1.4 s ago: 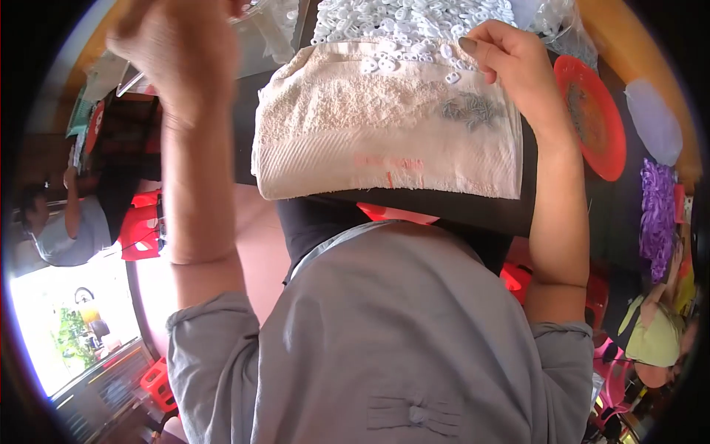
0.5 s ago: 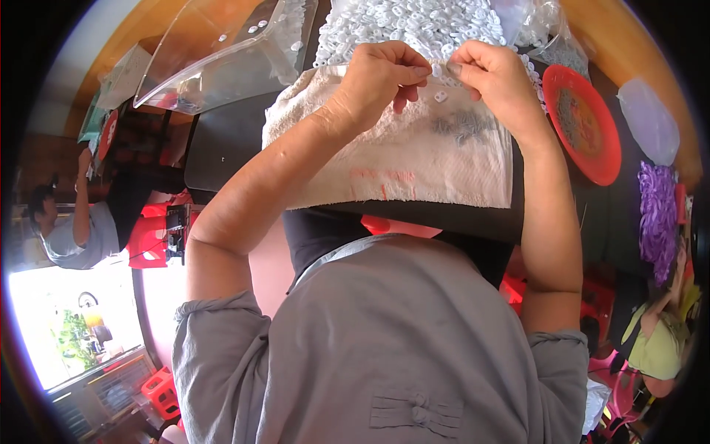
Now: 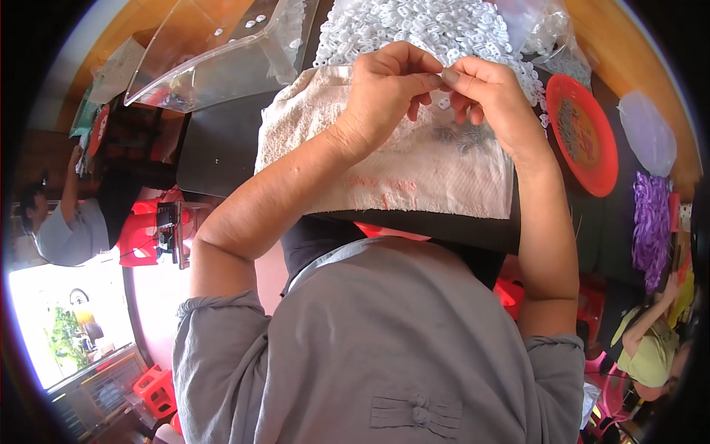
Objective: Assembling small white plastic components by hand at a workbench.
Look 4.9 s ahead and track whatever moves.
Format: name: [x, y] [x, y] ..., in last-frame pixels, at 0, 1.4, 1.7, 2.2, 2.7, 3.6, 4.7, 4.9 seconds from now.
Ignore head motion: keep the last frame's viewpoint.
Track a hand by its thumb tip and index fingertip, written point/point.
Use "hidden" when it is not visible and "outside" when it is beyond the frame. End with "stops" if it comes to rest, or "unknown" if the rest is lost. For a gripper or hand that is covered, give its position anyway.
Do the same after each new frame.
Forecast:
small white plastic shell: [443, 102] [443, 102] [443, 102] [443, 102] [443, 102] hidden [441, 68] [446, 74]
left hand: [437, 79]/[435, 73] [418, 117]/[420, 111] [412, 110]/[412, 104] [424, 129]/[421, 124] [434, 94]/[429, 96] [447, 103]/[441, 92] [446, 91]/[443, 57] [441, 82]/[437, 72]
right hand: [447, 76]/[445, 90] [451, 88]/[449, 83] [455, 95]/[451, 93] [458, 88]/[452, 86] [456, 87]/[446, 79] [474, 57]/[471, 57] [450, 72]/[449, 66] [451, 66]/[451, 63]

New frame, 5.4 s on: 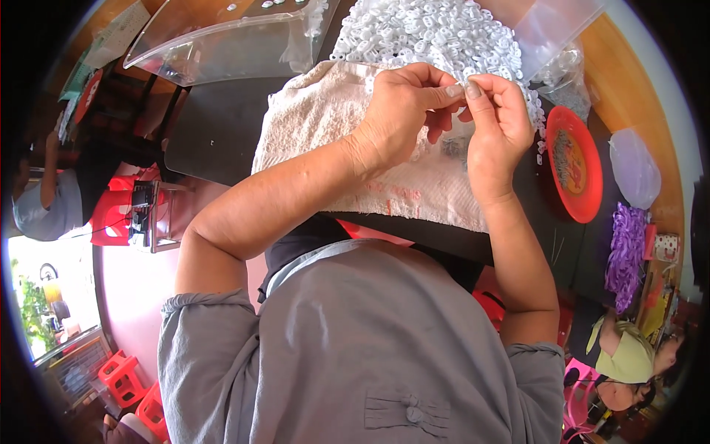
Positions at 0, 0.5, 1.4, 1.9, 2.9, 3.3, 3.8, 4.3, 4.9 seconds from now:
small white plastic shell: [463, 85] [457, 88] [450, 91] [421, 52] hidden hidden hidden hidden hidden
left hand: [457, 88]/[455, 93] [449, 82]/[447, 89] [446, 92]/[443, 96] [421, 52]/[419, 58] [413, 41]/[412, 47] [419, 39]/[417, 45] [419, 38]/[421, 39] [432, 38]/[430, 39] [446, 70]/[442, 75]
right hand: [472, 86]/[473, 81] [472, 85]/[470, 85] [458, 93]/[456, 93] [477, 78]/[473, 71] [445, 86]/[447, 76] [448, 101]/[451, 96] [460, 98]/[448, 96] [484, 106]/[479, 95] [475, 108]/[476, 104]

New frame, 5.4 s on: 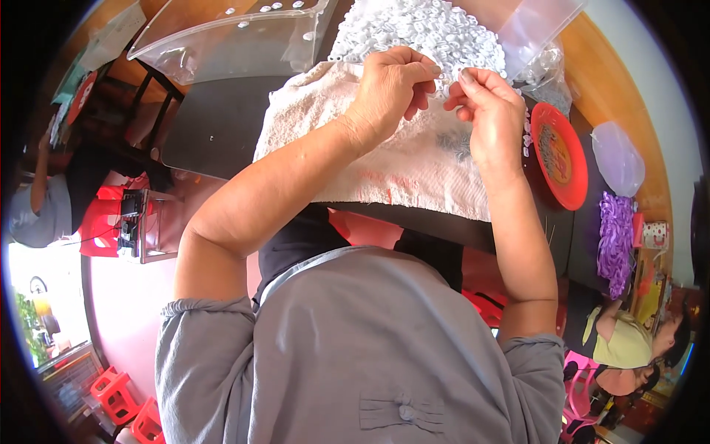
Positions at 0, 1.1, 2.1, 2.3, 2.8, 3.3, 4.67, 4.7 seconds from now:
small white plastic cap: [456, 73] [460, 74] [457, 78] [457, 78] [459, 75] [454, 90] hidden hidden
left hand: [435, 70]/[434, 77] [441, 82]/[435, 88] [441, 77]/[437, 83] [440, 78]/[436, 84] [454, 83]/[448, 81] [463, 109]/[453, 87] [411, 57]/[403, 62] [411, 61]/[404, 65]
right hand: [465, 75]/[458, 75] [466, 78]/[460, 77] [466, 79]/[456, 80] [467, 80]/[456, 79] [471, 78]/[458, 81] [465, 87]/[452, 96] outside outside

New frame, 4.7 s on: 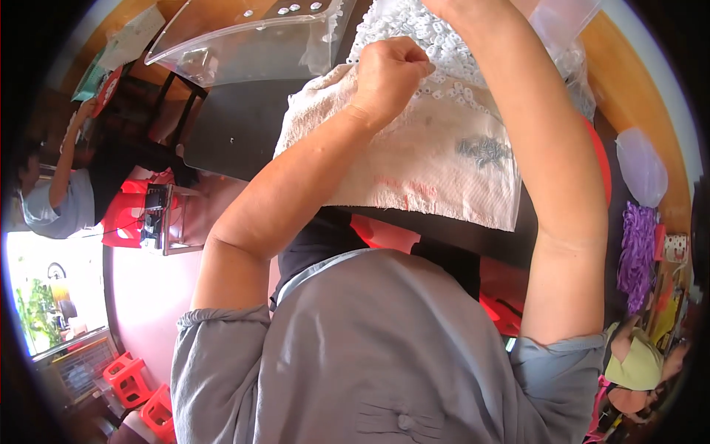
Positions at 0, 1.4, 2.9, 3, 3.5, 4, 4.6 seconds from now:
left hand: [430, 63]/[423, 67] [460, 122]/[461, 117] [468, 105]/[465, 116] [468, 99]/[467, 110] [451, 87]/[446, 90] [425, 127]/[422, 120] [433, 131]/[423, 121]
right hand: outside [482, 130]/[483, 124] [485, 118]/[485, 109] [482, 111]/[481, 102] [485, 88]/[482, 80] [488, 96]/[482, 91] [482, 99]/[479, 94]

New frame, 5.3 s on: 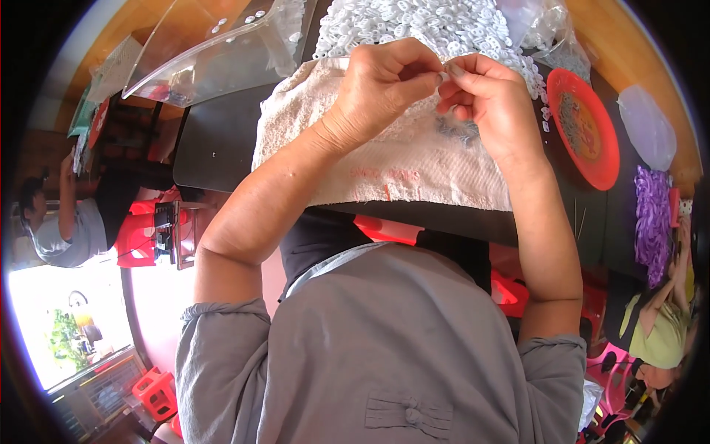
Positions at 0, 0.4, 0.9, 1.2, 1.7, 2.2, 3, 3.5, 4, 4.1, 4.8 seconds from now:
small white plastic shell: [444, 73] [442, 66] [440, 63] [441, 67] [438, 68] [433, 63] [437, 68] [434, 66] [431, 66] [434, 64] [437, 68]
left hand: [435, 80]/[436, 71] [444, 74]/[439, 71] [432, 59]/[431, 66] [431, 61]/[430, 68] [435, 65]/[431, 70] [432, 62]/[430, 67] [436, 64]/[433, 68] [435, 67]/[432, 71] [426, 67]/[426, 71] [428, 66]/[429, 70] [435, 73]/[432, 78]
right hand: [456, 70]/[447, 73] [457, 67]/[451, 66] [456, 64]/[446, 59] [459, 62]/[450, 62] [449, 67]/[449, 67] [445, 65]/[444, 66] [451, 63]/[449, 63] [450, 65]/[448, 65] [441, 68]/[438, 71] [445, 66]/[441, 70] [448, 69]/[445, 71]

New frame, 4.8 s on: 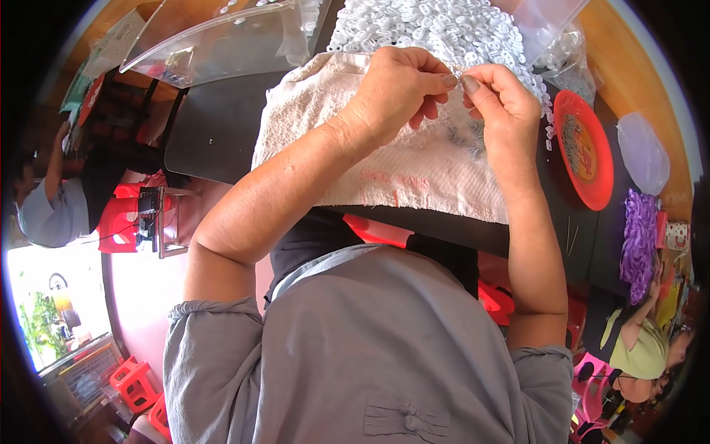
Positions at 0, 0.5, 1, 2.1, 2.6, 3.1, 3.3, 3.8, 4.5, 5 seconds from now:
small white plastic shell: [458, 78] [456, 80] [415, 32] hidden hidden [457, 69] [458, 70] [467, 80] [466, 92] [470, 81]
small white plastic cap: hidden hidden hidden [457, 101] [464, 85] [472, 67] [470, 70] [473, 77] [469, 88] [476, 77]
left hand: [453, 81]/[448, 86] [456, 79]/[451, 89] [411, 34]/[409, 40] [429, 52]/[426, 58] [438, 62]/[434, 69] [449, 68]/[449, 76] [449, 68]/[450, 78] [472, 88]/[468, 73] [478, 110]/[470, 86] [490, 101]/[472, 82]
right hand: [467, 79]/[463, 81] [461, 79]/[459, 81] [483, 73]/[481, 68] [491, 93]/[485, 88] [450, 95]/[459, 94] [481, 72]/[471, 74] [479, 72]/[470, 76] [486, 73]/[475, 83] [479, 82]/[464, 89] [485, 76]/[470, 86]

